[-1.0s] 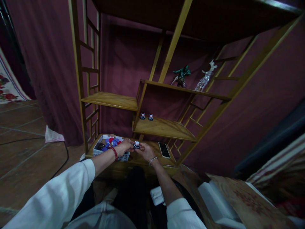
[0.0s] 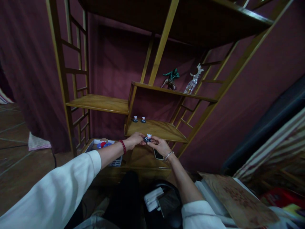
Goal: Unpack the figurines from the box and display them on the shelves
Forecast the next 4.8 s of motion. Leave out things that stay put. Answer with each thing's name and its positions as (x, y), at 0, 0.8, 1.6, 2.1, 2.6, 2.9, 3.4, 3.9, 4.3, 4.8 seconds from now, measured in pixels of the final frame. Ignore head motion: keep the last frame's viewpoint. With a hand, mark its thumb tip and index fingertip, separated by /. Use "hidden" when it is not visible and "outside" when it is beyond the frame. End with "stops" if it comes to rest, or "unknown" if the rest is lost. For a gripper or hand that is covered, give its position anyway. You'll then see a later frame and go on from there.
white cat figurine on dark base: (148, 138) (157, 130) (157, 125) (155, 123) stops
left hand: (145, 142)/(148, 139) (154, 133)/(155, 131) (154, 129)/(156, 127) (154, 128)/(155, 127) (152, 126)/(150, 124) (151, 125)/(149, 123) (150, 126)/(148, 123) (150, 125)/(149, 124) (151, 125)/(150, 125) (153, 125)/(152, 125)
right hand: (148, 144)/(146, 139) (156, 133)/(155, 130) (156, 128)/(155, 126) (154, 126)/(154, 123) stops

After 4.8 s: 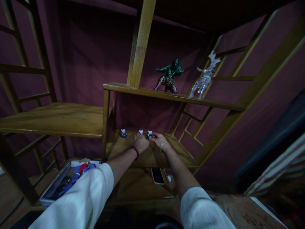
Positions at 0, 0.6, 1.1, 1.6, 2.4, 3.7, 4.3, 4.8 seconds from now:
left hand: (145, 141)/(145, 140) (144, 142)/(145, 139) (139, 145)/(139, 142) (133, 145)/(129, 142) (126, 136)/(123, 133) (129, 137)/(127, 131) (131, 142)/(127, 137) (131, 152)/(132, 149)
right hand: (150, 138)/(149, 135) (150, 139)/(150, 135) (153, 136)/(155, 134) (147, 138)/(147, 137) (142, 139)/(144, 135) (141, 139)/(144, 136) (144, 141)/(145, 139) (141, 147)/(141, 147)

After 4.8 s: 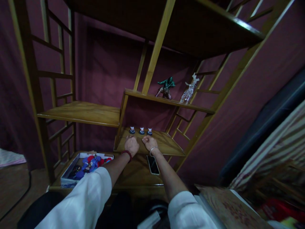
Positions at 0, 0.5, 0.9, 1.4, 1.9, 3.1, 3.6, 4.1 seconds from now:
left hand: (136, 143)/(136, 141) (132, 149)/(135, 149) (124, 162)/(130, 153) (112, 170)/(118, 161) (100, 175)/(106, 168) (88, 174)/(92, 174) (88, 178)/(93, 176) (91, 172)/(93, 174)
right hand: (143, 140)/(143, 140) (137, 146)/(136, 146) (130, 151)/(128, 151) (117, 164)/(115, 161) (104, 169)/(102, 167) (102, 174)/(99, 171) (100, 177)/(98, 174) (99, 175)/(97, 173)

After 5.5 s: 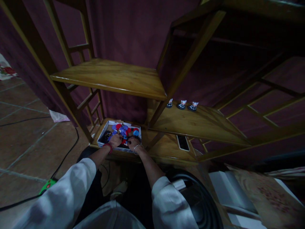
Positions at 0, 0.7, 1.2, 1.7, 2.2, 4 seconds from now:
right hand: (128, 143)/(127, 142) (128, 143)/(126, 141) (128, 143)/(125, 142) (128, 143)/(125, 142) (128, 142)/(125, 139) (128, 139)/(127, 135)

